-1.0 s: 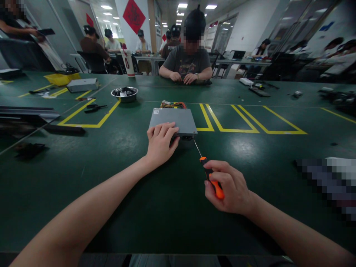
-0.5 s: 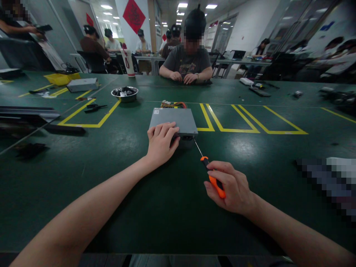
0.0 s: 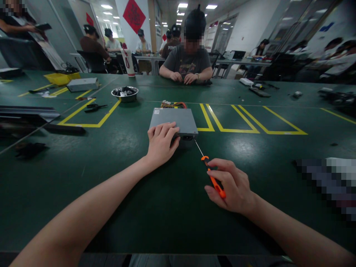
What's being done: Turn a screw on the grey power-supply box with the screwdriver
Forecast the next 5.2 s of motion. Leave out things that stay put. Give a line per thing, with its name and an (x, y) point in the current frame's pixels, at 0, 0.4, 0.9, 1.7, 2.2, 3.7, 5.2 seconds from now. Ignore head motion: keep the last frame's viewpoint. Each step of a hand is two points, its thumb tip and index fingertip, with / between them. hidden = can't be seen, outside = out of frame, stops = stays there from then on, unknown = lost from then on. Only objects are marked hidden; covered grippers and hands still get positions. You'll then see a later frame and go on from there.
orange and black screwdriver: (209, 168) (208, 167) (207, 168) (209, 168) (208, 168) (207, 167) (197, 167)
right hand: (208, 184)/(208, 177) (209, 182)/(208, 182) (208, 181)/(208, 183) (210, 180)/(208, 178) (209, 180)/(208, 178) (208, 180)/(208, 180) (200, 180)/(195, 177)

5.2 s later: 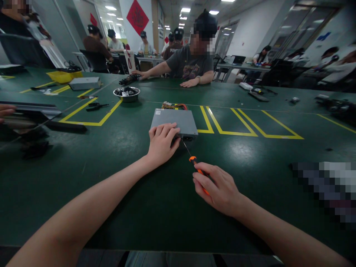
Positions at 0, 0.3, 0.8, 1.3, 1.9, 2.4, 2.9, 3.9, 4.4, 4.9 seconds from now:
right hand: (199, 180)/(195, 177) (194, 181)/(190, 180) (193, 186)/(189, 178) (191, 187)/(187, 182) (195, 186)/(192, 184) (194, 183)/(189, 181) (194, 183)/(188, 180) (192, 178)/(194, 173) (192, 180)/(193, 171) (192, 179)/(196, 168)

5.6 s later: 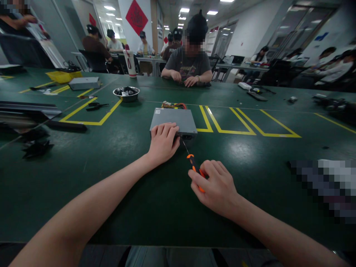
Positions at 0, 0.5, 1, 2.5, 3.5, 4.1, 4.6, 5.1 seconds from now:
orange and black screwdriver: (194, 165) (192, 165) (192, 164) (206, 164) (205, 165) (206, 165) (206, 165) (203, 166)
right hand: (193, 176)/(190, 173) (192, 177)/(189, 173) (192, 179)/(190, 174) (206, 176)/(202, 174) (200, 179)/(202, 170) (201, 178)/(202, 165) (201, 177)/(202, 171) (204, 178)/(200, 176)

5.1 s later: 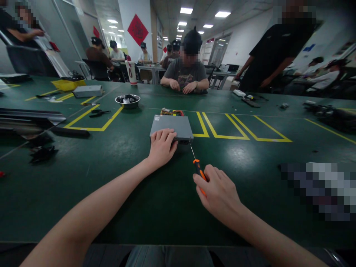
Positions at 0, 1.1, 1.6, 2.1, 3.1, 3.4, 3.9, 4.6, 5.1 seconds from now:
orange and black screwdriver: (199, 169) (200, 169) (200, 168) (200, 168) (200, 168) (201, 168) (201, 168) (191, 167) (187, 167)
right hand: (199, 180)/(196, 178) (199, 178)/(198, 177) (199, 180)/(197, 176) (199, 178)/(197, 176) (199, 178)/(196, 174) (199, 178)/(200, 169) (199, 178)/(197, 175) (190, 179)/(188, 174) (191, 180)/(183, 176)

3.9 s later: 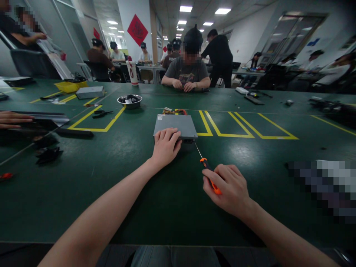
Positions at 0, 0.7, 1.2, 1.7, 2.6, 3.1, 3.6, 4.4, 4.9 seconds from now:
orange and black screwdriver: (207, 168) (196, 167) (193, 166) (192, 163) (196, 162) (195, 163) stops
right hand: (206, 178)/(203, 174) (196, 179)/(194, 173) (197, 180)/(189, 176) (193, 176)/(190, 170) (195, 176)/(194, 174) (195, 176)/(191, 176) (196, 176)/(191, 177) stops

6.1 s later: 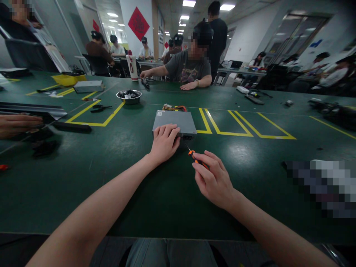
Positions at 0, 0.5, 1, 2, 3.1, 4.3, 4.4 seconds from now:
orange and black screwdriver: (196, 159) (197, 159) (195, 163) (209, 160) stops
right hand: (199, 171)/(191, 166) (196, 171)/(196, 161) (194, 173)/(188, 170) (209, 169)/(206, 168) (209, 171)/(209, 166) (206, 169)/(206, 167) (207, 169)/(207, 164)

